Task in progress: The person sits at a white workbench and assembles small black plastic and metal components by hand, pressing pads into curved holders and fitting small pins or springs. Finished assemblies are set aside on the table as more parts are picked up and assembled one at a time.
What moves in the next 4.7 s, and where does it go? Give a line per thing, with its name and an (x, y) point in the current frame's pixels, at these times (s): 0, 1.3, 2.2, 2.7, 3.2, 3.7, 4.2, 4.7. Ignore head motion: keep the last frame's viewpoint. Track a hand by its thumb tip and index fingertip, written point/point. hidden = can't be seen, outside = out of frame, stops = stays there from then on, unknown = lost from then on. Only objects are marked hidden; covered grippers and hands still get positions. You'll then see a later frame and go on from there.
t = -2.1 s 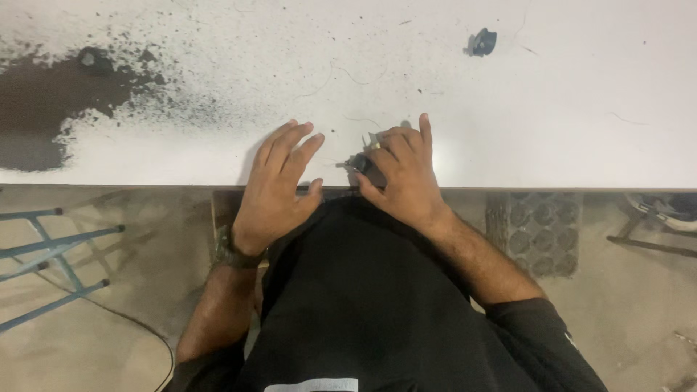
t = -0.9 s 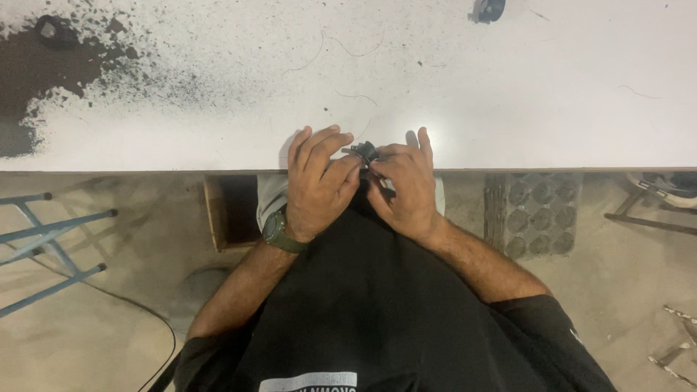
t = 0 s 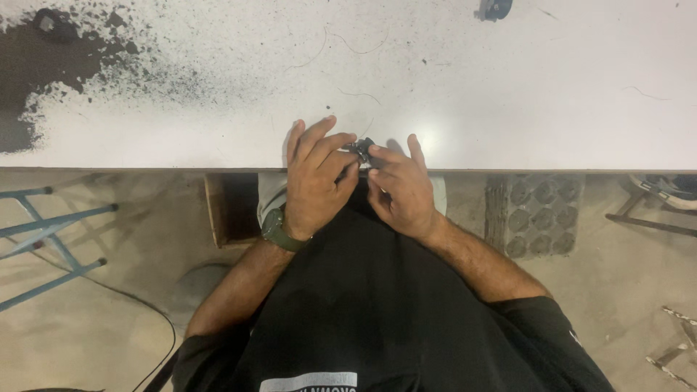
small blade with taped handle: (381, 187) (387, 131) (378, 182) (381, 183) (505, 109) (410, 132) (389, 133) (387, 147)
small black plastic holder with pins: (363, 150) (366, 150) (365, 151) (369, 153) (571, 13) (571, 13) hidden hidden
small black plastic holder with pins: (52, 25) (52, 25) (52, 25) (57, 39) (62, 51) (353, 142) (372, 154) (367, 151)
left hand: (354, 164)/(354, 161) (348, 160)/(349, 155) (353, 162)/(345, 160) (358, 169)/(347, 167) (73, 59)/(60, 26) (366, 151)/(349, 131) (361, 161)/(368, 150) (358, 166)/(355, 158)
right hand: (375, 178)/(374, 176) (369, 165)/(379, 143) (375, 182)/(376, 168) (377, 178)/(371, 171) (504, 121)/(513, 110) (391, 176)/(395, 146) (372, 169)/(381, 144) (384, 175)/(387, 164)

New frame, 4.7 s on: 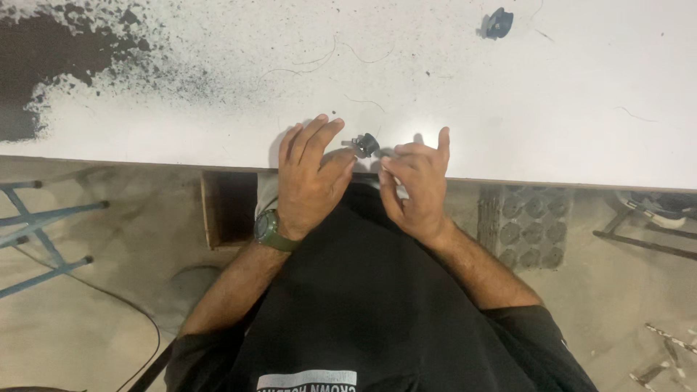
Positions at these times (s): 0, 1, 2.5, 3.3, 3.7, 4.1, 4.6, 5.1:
small blade with taped handle: (383, 143) (377, 171) (379, 122) (378, 128) (379, 128) (386, 126) (381, 172) (384, 172)
left hand: (354, 161)/(351, 153) (351, 156)/(351, 151) (342, 147)/(341, 142) (342, 145)/(340, 131) (351, 142)/(349, 140) (349, 147)/(349, 147) (356, 148)/(355, 147) (360, 148)/(357, 149)
right hand: (379, 171)/(384, 159) (372, 169)/(374, 160) (362, 158)/(373, 135) (362, 166)/(370, 143) (362, 164)/(371, 142) (368, 165)/(376, 140) (375, 170)/(376, 158) (376, 169)/(377, 158)

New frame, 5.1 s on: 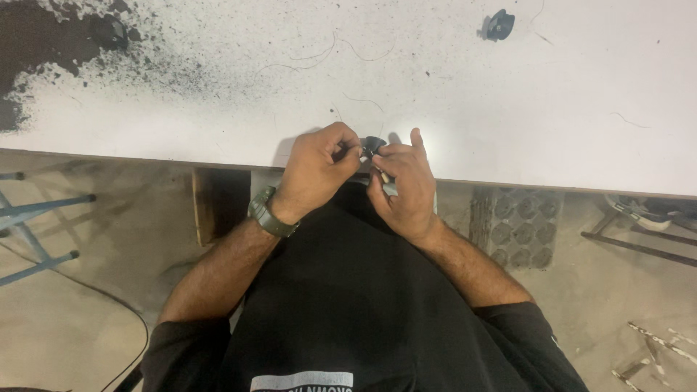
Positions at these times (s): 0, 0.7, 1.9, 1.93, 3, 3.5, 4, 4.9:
small blade with taped handle: (383, 174) (527, 92) (391, 129) (392, 128) (375, 176) (374, 179) (376, 173) (388, 128)
small black plastic holder with pins: (372, 147) (524, 35) stops
small black plastic holder with pins: (109, 33) (109, 33) (369, 146) stops
left hand: (359, 150)/(356, 151) (115, 45)/outside (359, 158)/(361, 145) (358, 159)/(359, 147) (360, 161)/(360, 153) (354, 157)/(353, 152) stops
right hand: (375, 171)/(377, 160) (519, 107)/(531, 101) (366, 161)/(383, 138) (366, 162)/(384, 137) (371, 172)/(375, 162) (373, 173)/(372, 169) (371, 165)/(368, 161) (365, 163)/(379, 141)

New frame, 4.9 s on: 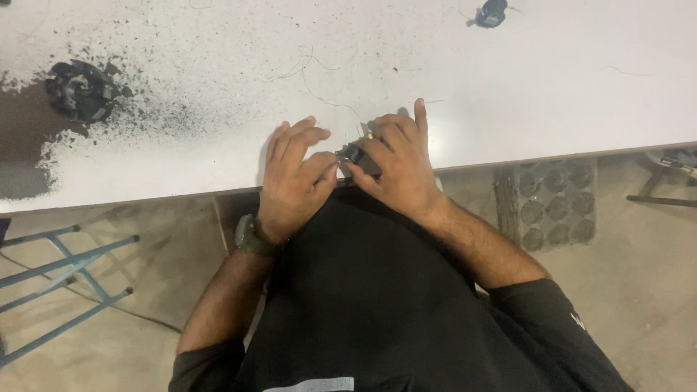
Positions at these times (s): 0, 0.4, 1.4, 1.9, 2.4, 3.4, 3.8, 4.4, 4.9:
small blade with taped handle: (367, 131) (365, 132) (374, 181) (501, 66) (429, 89) (356, 134) (360, 136) (359, 178) (360, 179)
small black plastic holder with pins: (351, 152) (351, 158) (369, 154) outside stops
small black plastic holder with pins: hidden hidden hidden hidden outside (344, 160) (341, 156) stops
left hand: (332, 165)/(332, 160) (336, 160)/(334, 156) (349, 171)/(337, 170) (174, 81)/(133, 64) outside (334, 171)/(340, 146) (329, 174)/(326, 162) (333, 171)/(329, 162) (340, 172)/(336, 166)
right hand: (351, 169)/(360, 145) (354, 172)/(359, 148) (368, 180)/(365, 169) (497, 90)/(521, 67) (432, 101)/(439, 83) (346, 173)/(350, 148) (347, 172)/(351, 146) (354, 177)/(355, 167) (354, 178)/(353, 168)

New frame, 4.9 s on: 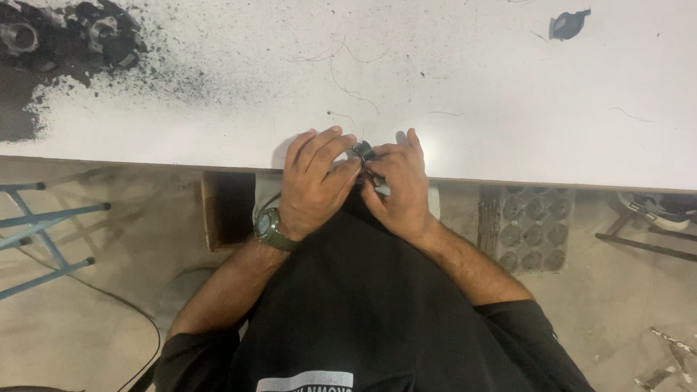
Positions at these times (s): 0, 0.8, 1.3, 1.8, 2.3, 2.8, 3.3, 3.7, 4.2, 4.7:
small blade with taped handle: (375, 179) (375, 183) (405, 125) (385, 133) (384, 135) (378, 137) (380, 138) (396, 141) (378, 187) (377, 186)
small black plastic holder with pins: (363, 151) (360, 152) (363, 148) (367, 153) (370, 153) (377, 160) (376, 159) (382, 159) (375, 160) (366, 160)
left hand: (357, 168)/(355, 162) (350, 162)/(351, 155) (347, 162)/(351, 134) (349, 150)/(350, 141) (346, 158)/(347, 152) (352, 167)/(358, 158) (341, 161)/(339, 161) (348, 161)/(349, 148) (354, 159)/(351, 154) (354, 161)/(350, 159)
right hand: (368, 177)/(371, 167) (369, 172)/(368, 169) (390, 159)/(393, 140) (370, 168)/(375, 146) (368, 170)/(377, 149) (364, 174)/(374, 149) (369, 175)/(375, 150) (384, 169)/(384, 154) (371, 183)/(376, 174) (370, 183)/(371, 172)

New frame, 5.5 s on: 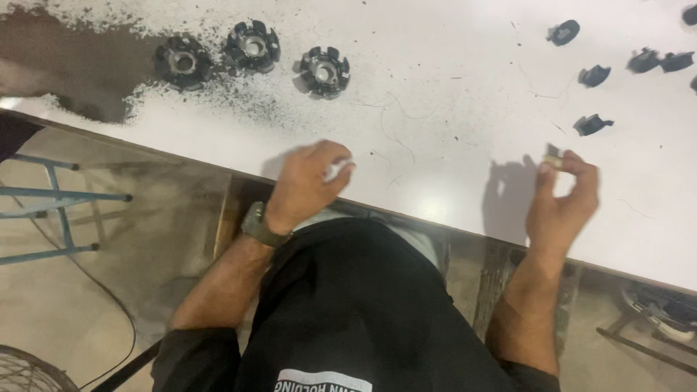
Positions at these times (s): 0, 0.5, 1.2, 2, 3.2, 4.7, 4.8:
small blade with taped handle: (553, 158) (387, 192) (428, 174) (415, 185) (405, 204) (411, 199) (411, 198)
round black stator with metal hub: (323, 72) (334, 82) (342, 107) (389, 184) (383, 188) stops
left hand: (357, 165)/(352, 156) (357, 102)/(326, 60) (364, 129)/(336, 67) (384, 190)/(377, 186) (384, 191)/(383, 183) (385, 188)/(380, 171) (385, 183)/(382, 170)
right hand: (548, 165)/(557, 164) (385, 198)/(390, 197) (424, 181)/(429, 177) (408, 185)/(421, 176) (399, 205)/(407, 195) (406, 195)/(413, 187) (405, 195)/(413, 186)

